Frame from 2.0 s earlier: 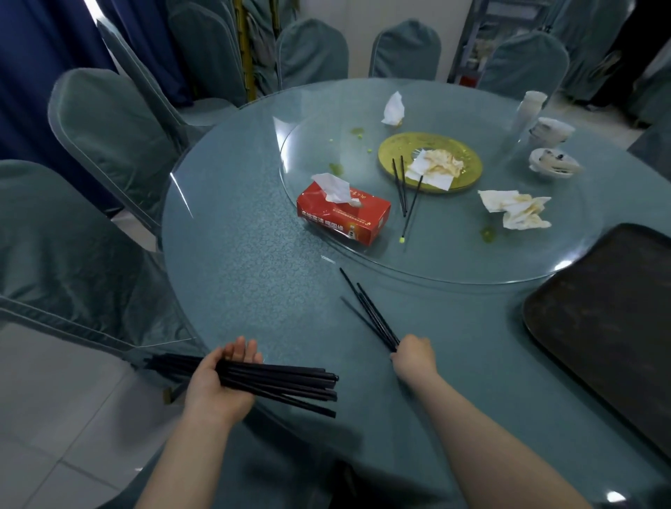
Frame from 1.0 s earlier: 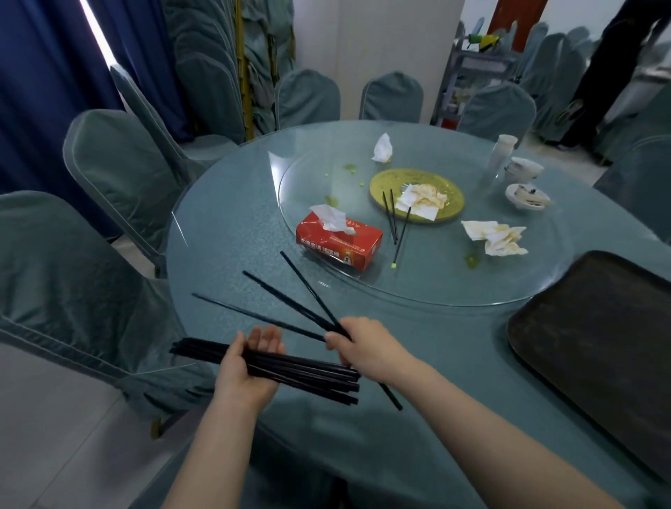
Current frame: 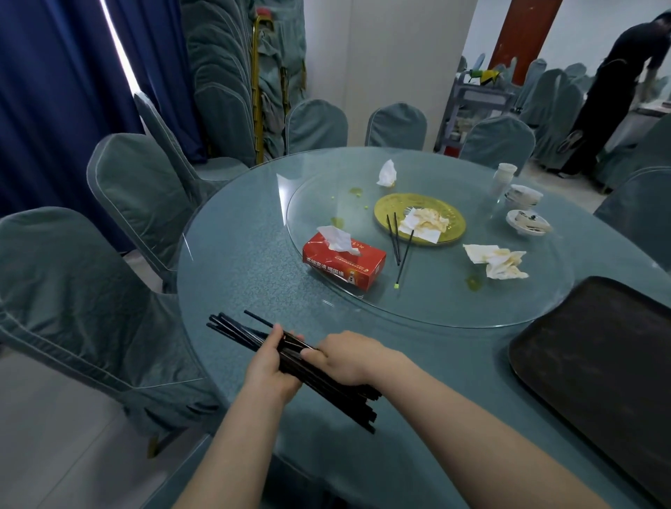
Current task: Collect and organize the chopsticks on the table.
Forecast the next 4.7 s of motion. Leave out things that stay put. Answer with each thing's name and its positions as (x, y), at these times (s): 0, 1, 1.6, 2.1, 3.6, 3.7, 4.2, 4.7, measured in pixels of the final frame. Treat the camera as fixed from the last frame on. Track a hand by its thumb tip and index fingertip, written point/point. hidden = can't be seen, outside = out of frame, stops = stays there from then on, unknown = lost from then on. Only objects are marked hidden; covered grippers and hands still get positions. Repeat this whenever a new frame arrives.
large bundle of black chopsticks: (296, 364) (334, 259) (338, 232) (338, 228) (515, 368) (542, 384) outside hidden
three black chopsticks: (398, 248) (398, 248) (403, 241) (390, 237) (515, 335) (542, 341) hidden hidden
left hand: (285, 322)/(293, 334) (321, 248)/(329, 246) (323, 227)/(333, 222) (320, 224)/(334, 217) (496, 333)/(515, 340) (522, 339)/(539, 344) outside unknown
right hand: (299, 349)/(325, 368) (408, 274)/(405, 277) (406, 269)/(412, 272) (394, 251)/(405, 249) (565, 388)/(571, 405) (591, 406)/(598, 429) outside unknown

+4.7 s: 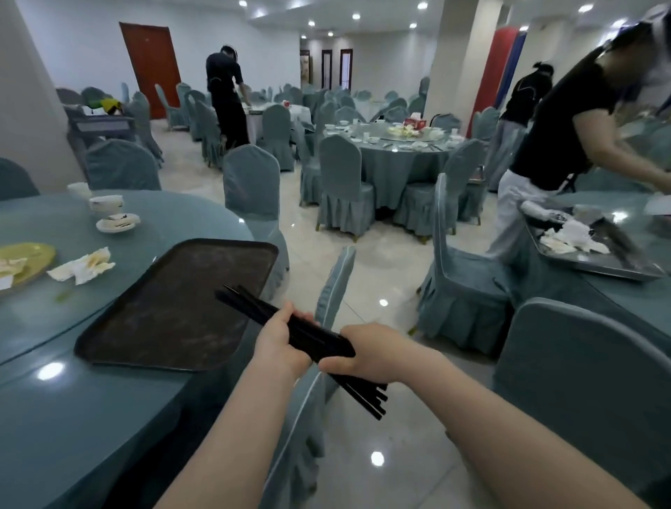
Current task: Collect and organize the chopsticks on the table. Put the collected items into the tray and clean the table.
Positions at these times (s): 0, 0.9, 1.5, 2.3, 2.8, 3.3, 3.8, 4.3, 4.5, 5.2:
large bundle of black chopsticks: (304, 338) (367, 217) (317, 190) (244, 206) (198, 236) (177, 259) (179, 253) stops
white dish with spoons: (117, 222) (117, 222) (117, 222) (117, 222) (117, 222) (117, 222) (117, 222) (117, 222) (120, 222) (164, 233)
left hand: (296, 299)/(299, 315) (304, 199)/(321, 198) (282, 183)/(287, 185) (248, 222)/(244, 219) (223, 260)/(213, 276) (232, 265)/(214, 283) (193, 244)/(182, 250) (173, 239)/(167, 241) stops
right hand: (314, 363)/(342, 356) (405, 224)/(401, 223) (332, 193)/(330, 191) (256, 206)/(251, 205) (214, 234)/(208, 234) (193, 253)/(174, 255) (170, 224)/(166, 225) (132, 215)/(137, 221) (136, 221)/(134, 226) (162, 228)/(160, 230)

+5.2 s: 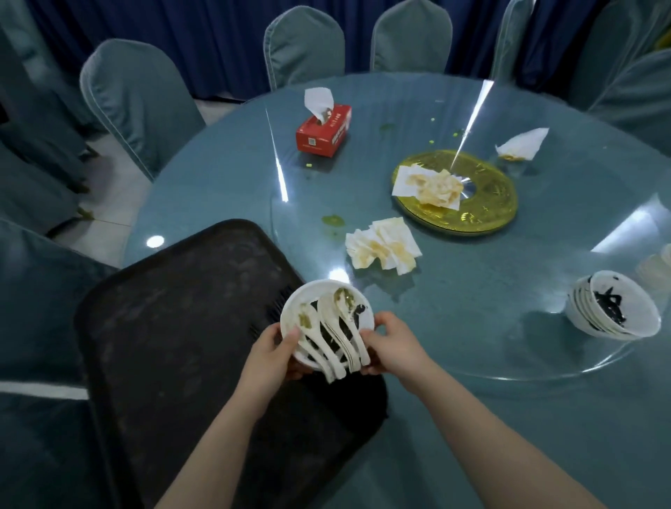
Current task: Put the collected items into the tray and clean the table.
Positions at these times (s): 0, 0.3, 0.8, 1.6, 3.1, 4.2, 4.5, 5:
white dish with spoons: (326, 324) (264, 311) (233, 272) (237, 253) stops
stack of white bowls: (613, 306) (613, 306) (613, 306) (613, 306) (554, 295) (276, 317) (228, 307) (228, 303)
left hand: (296, 328)/(300, 329) (237, 326)/(236, 318) (213, 285)/(212, 281) (262, 290)/(266, 282) (549, 299)/(536, 285) (251, 331)/(251, 321) (205, 321)/(205, 312) (171, 320)/(177, 303)
right hand: (360, 332)/(363, 330) (318, 298)/(315, 306) (367, 303)/(362, 277) (388, 307)/(382, 294) (586, 322)/(587, 303) (300, 310)/(299, 312) (249, 300)/(248, 300) (289, 299)/(285, 295)

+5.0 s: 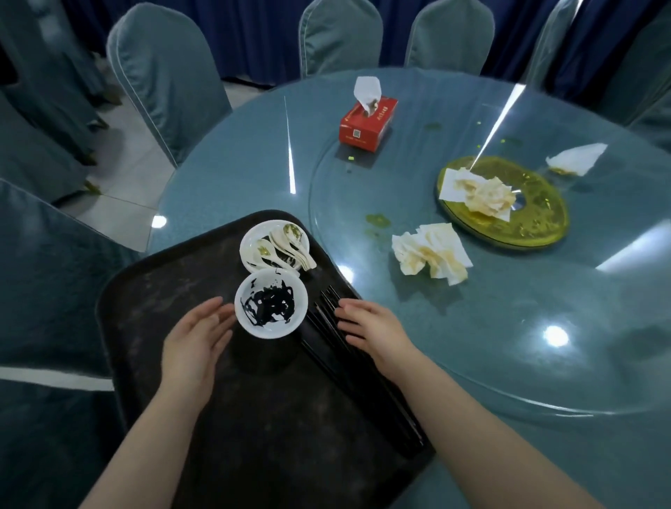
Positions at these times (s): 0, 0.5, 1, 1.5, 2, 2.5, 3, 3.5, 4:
stack of white cups: outside outside outside outside (614, 338) (385, 391) (356, 419) stops
left hand: (214, 319)/(221, 300) (424, 334)/(433, 322) (515, 369)/(493, 331) (493, 371)/(453, 316) (465, 346)/(435, 315) (286, 440)/(251, 398) (276, 475)/(241, 406) (287, 407)/(275, 363) (455, 335)/(453, 290)
right hand: (344, 305)/(338, 300) (590, 373)/(586, 354) (622, 415)/(613, 375) (668, 348)/outside (599, 359)/(623, 352) (388, 425)/(399, 395) (422, 381)/(421, 369) (490, 398)/(484, 363) (581, 404)/(565, 391)

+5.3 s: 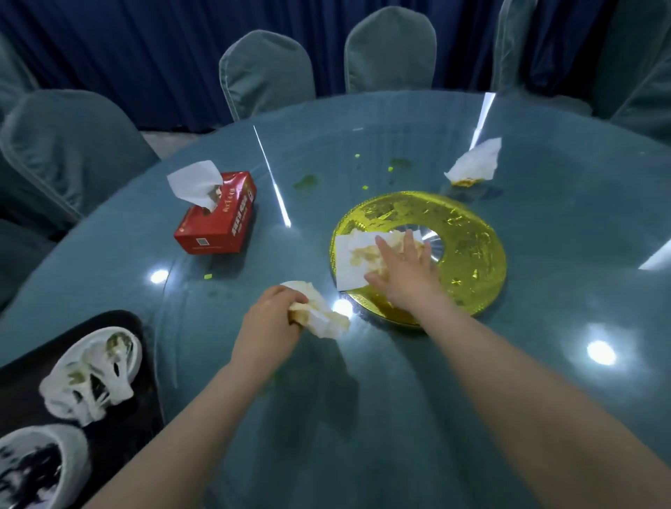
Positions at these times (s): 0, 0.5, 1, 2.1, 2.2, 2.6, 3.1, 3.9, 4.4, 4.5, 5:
crumpled stained napkin: (313, 311) (272, 371) outside outside stops
white napkin with yellow stains: (375, 257) (373, 328) (176, 434) outside stops
left hand: (291, 318)/(304, 301) (244, 389)/(256, 368) outside outside outside outside outside outside outside outside outside
right hand: (369, 274)/(381, 238) (401, 352)/(371, 323) (192, 473)/(174, 438) (225, 480)/(236, 443) (196, 482)/(206, 441) outside outside outside outside outside outside

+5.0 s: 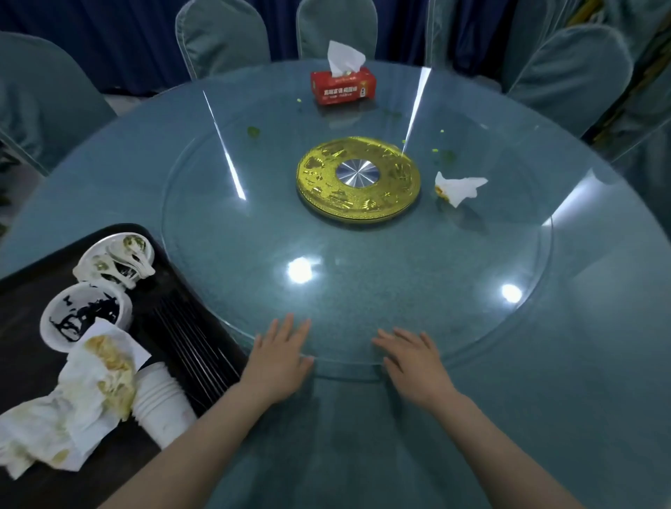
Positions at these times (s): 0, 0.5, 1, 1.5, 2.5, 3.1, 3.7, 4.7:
small crumpled white tissue: (458, 189) (458, 189) (458, 189) (215, 225) hidden hidden hidden hidden
left hand: (312, 353)/(305, 315) (321, 355)/(313, 313) (283, 325)/(246, 284) (202, 309)/(182, 273) (57, 417)/(49, 381) (206, 361)/(203, 323) (276, 297)/(281, 271) (251, 240)/(254, 239)
right hand: (384, 356)/(371, 334) (409, 351)/(409, 322) (385, 292)/(387, 269) (315, 270)/(314, 258) (252, 372)/(244, 350) (377, 361)/(367, 339) (376, 292)/(368, 286) (273, 207)/(273, 193)

